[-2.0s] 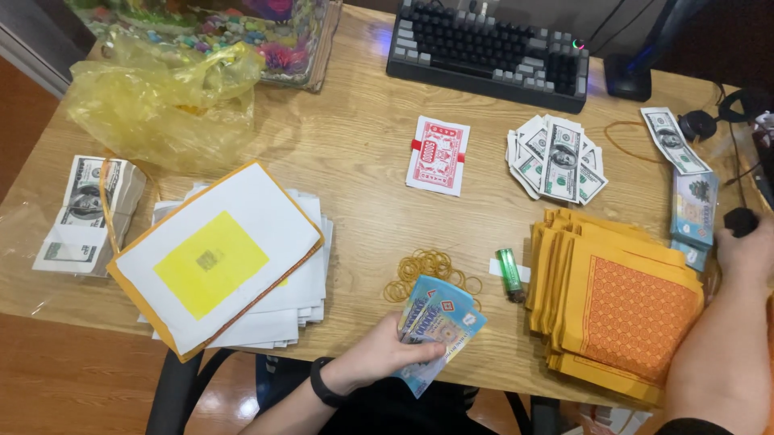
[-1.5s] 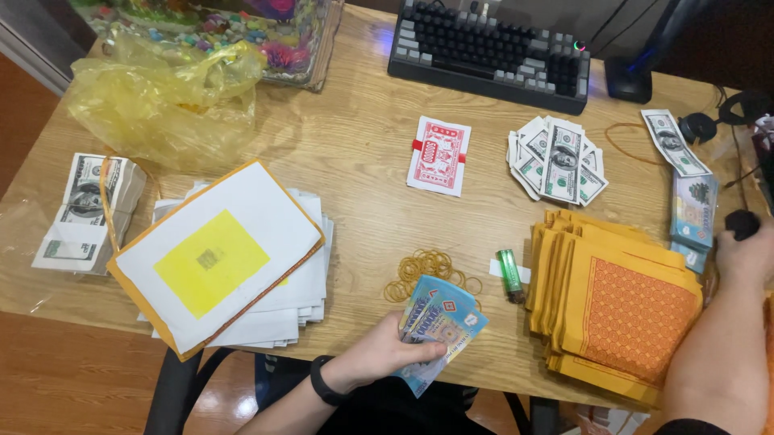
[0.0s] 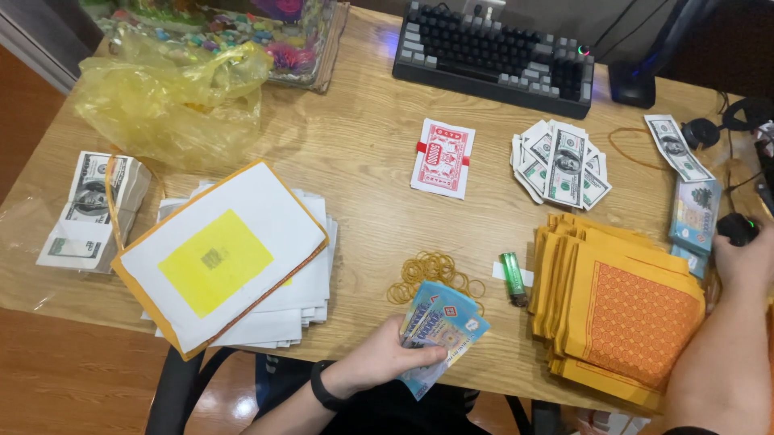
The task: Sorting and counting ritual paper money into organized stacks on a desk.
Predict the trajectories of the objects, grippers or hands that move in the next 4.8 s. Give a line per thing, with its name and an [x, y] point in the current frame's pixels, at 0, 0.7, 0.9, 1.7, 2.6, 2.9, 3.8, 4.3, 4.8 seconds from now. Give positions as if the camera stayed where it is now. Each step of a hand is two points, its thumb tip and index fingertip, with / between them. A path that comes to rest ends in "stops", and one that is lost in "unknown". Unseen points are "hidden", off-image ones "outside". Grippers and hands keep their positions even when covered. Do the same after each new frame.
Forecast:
thick stack of blue ritual banknotes: [438, 336] [434, 335] [433, 332] [417, 342] [378, 332] [381, 326] [390, 337] stops
small batch of blue ritual banknotes: hidden hidden hidden hidden [470, 325] [427, 342] [464, 346] [444, 342] [465, 335]
black computer mouse: [738, 231] [750, 234] [750, 235] [758, 267] stops
left hand: [444, 354]/[452, 339] [443, 353]/[451, 337] [442, 346]/[445, 337] [435, 362]/[440, 335] [402, 325]/[400, 326] [416, 343]/[405, 328] [418, 338]/[408, 327] [411, 328]/[412, 321] [423, 343]/[415, 334]
right hand: [722, 235]/[747, 214] [741, 240]/[768, 232] [729, 238]/[761, 241] [500, 333]/[499, 297] [507, 325]/[509, 322] [464, 324]/[467, 320] [490, 320]/[483, 316] [447, 317]/[450, 319] [452, 320]/[479, 309]

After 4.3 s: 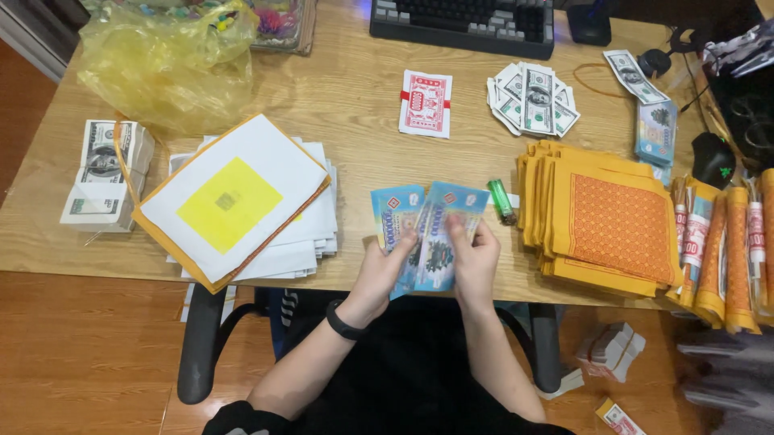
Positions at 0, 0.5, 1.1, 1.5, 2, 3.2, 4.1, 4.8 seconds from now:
thick stack of blue ritual banknotes: [400, 234] [402, 236] [377, 227] [369, 223] [375, 225] [380, 228] [373, 222] [370, 221]
small batch of blue ritual banknotes: [447, 236] [465, 234] [520, 222] [497, 208] [369, 127] [347, 124] stops
small batch of blue ritual banknotes: hidden hidden hidden hidden hidden [421, 243] [422, 239] [436, 233]
left hand: [418, 225]/[418, 225] [430, 238]/[421, 237] [397, 223]/[399, 223] [385, 216]/[388, 221] [386, 218]/[399, 227] [412, 236]/[402, 223] [419, 240]/[406, 226] [409, 218]/[396, 214]
right hand: [448, 213]/[451, 217] [452, 223]/[475, 213] [508, 207]/[504, 203] [491, 195]/[497, 183] [365, 120]/[366, 101] [438, 226]/[446, 221] [405, 244]/[438, 216] [440, 221]/[437, 233]

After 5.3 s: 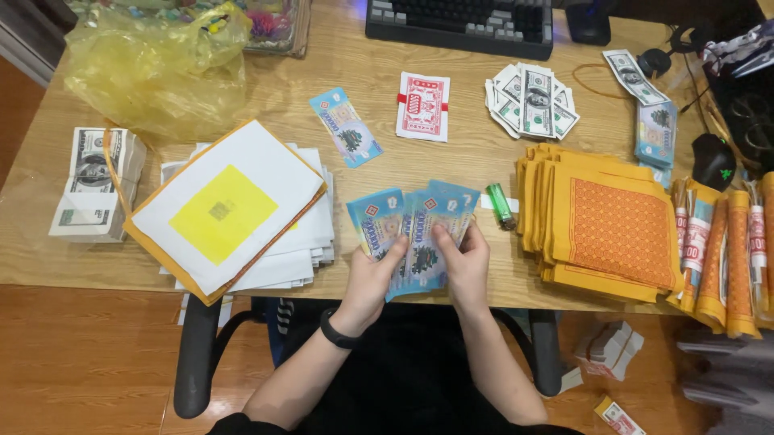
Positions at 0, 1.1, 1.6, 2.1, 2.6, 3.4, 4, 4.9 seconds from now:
thick stack of blue ritual banknotes: [381, 233] [384, 242] [344, 228] [366, 233] [369, 229] [380, 238] [397, 220] [392, 222]
small batch of blue ritual banknotes: [433, 236] [474, 232] [392, 247] [381, 116] [341, 129] stops
small batch of blue ritual banknotes: hidden hidden hidden hidden hidden [446, 237] [435, 254] [445, 235]
left hand: [408, 229]/[406, 225] [409, 251]/[406, 239] [387, 233]/[370, 214] [379, 225]/[384, 225] [379, 223]/[392, 221] [399, 228]/[400, 237] [432, 231]/[422, 222] [425, 219]/[414, 214]
right hand: [432, 224]/[441, 214] [447, 235]/[438, 218] [406, 266]/[403, 238] [407, 102]/[409, 104] [370, 91]/[389, 82] [463, 227]/[463, 228] [443, 232]/[456, 229] [446, 225]/[458, 205]

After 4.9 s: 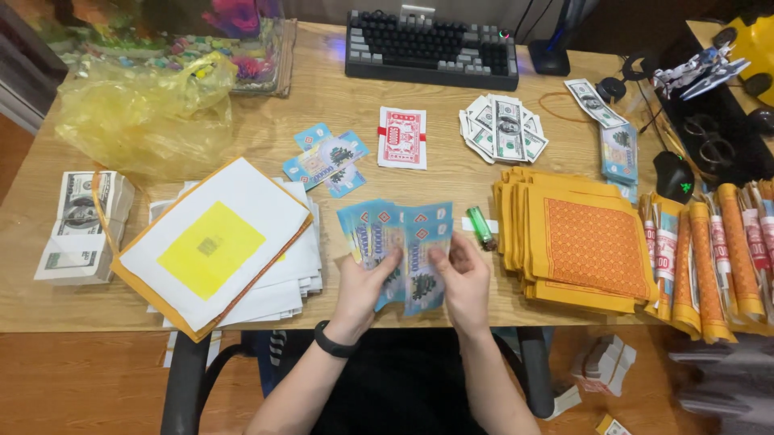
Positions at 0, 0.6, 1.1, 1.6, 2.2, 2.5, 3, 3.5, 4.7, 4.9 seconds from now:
thick stack of blue ritual banknotes: [374, 248] [364, 247] [378, 248] [390, 257] [389, 254] [355, 247] [320, 248] [393, 264] [343, 255] [364, 257]
small batch of blue ritual banknotes: [426, 257] [434, 249] [440, 269] [460, 272] [445, 280] [399, 268] [403, 215] [345, 143] [330, 167] [330, 167]
small batch of blue ritual banknotes: hidden hidden hidden hidden hidden hidden hidden hidden [378, 262] [401, 273]
left hand: [405, 243]/[395, 239] [384, 236]/[379, 232] [396, 250]/[390, 241] [414, 264]/[411, 253] [408, 259]/[412, 261] [400, 280]/[383, 254] [346, 239]/[342, 229] [397, 258]/[412, 258] [387, 257]/[376, 244] [402, 262]/[394, 254]
right hand: [426, 248]/[436, 228] [450, 244]/[446, 234] [430, 260]/[440, 263] [442, 269]/[447, 243] [411, 274]/[409, 253] [404, 293]/[399, 305] [443, 213]/[448, 206] [355, 109]/[360, 114] [374, 262]/[376, 253] [408, 263]/[408, 262]

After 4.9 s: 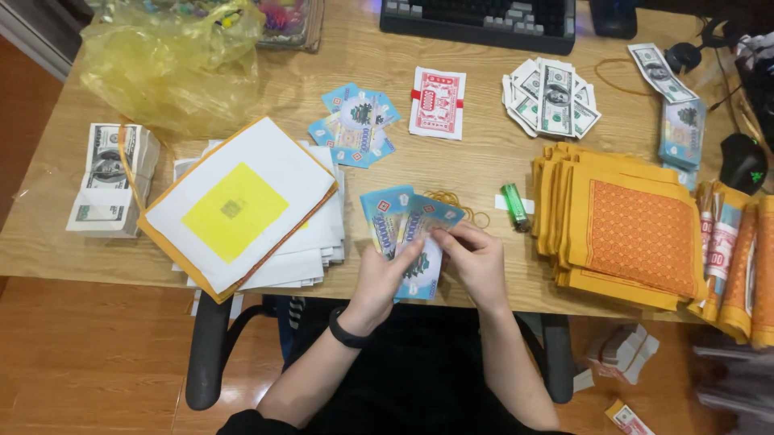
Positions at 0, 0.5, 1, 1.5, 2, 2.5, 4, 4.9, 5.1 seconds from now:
thick stack of blue ritual banknotes: [388, 226] [380, 225] [369, 228] [388, 233] [394, 234] [395, 239] [400, 243] [427, 261] [426, 259]
small batch of blue ritual banknotes: [426, 245] [434, 240] [470, 239] [447, 243] [450, 241] [446, 252] [530, 248] [500, 283] [492, 281]
left hand: [429, 235]/[420, 226] [422, 232]/[405, 220] [413, 229]/[392, 215] [405, 223]/[409, 223] [430, 245]/[415, 231] [434, 250]/[416, 231] [422, 242]/[427, 241] [450, 268]/[445, 252] [446, 269]/[443, 251]
right hand: [434, 236]/[434, 234] [439, 235]/[447, 225] [473, 229]/[476, 233] [445, 230]/[462, 226] [448, 243]/[463, 206] [440, 243]/[440, 232] [525, 246]/[529, 218] [472, 296]/[466, 252] [461, 290]/[452, 246]

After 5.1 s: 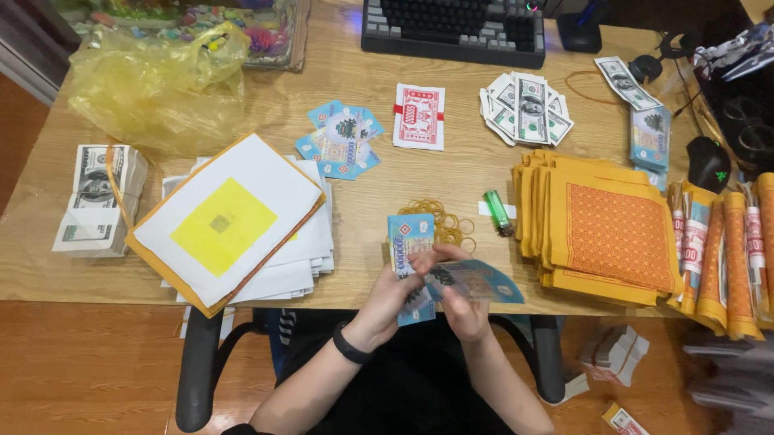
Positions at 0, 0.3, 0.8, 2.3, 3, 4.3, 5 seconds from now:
thick stack of blue ritual banknotes: [411, 266] [416, 271] [415, 269] [377, 249] [367, 242] [384, 252] [380, 249]
small batch of blue ritual banknotes: [473, 282] [473, 279] [483, 289] [355, 134] [338, 138] stops
left hand: [431, 274]/[427, 257] [439, 279]/[435, 259] [431, 279]/[424, 268] [394, 246]/[406, 244] [390, 235]/[380, 225] [423, 261]/[415, 243] [419, 254]/[411, 241]
right hand: [444, 292]/[434, 249] [446, 286]/[437, 256] [451, 292]/[433, 271] [380, 135]/[387, 143] [413, 178]/[396, 185] [424, 246]/[440, 237] [428, 248]/[428, 241]

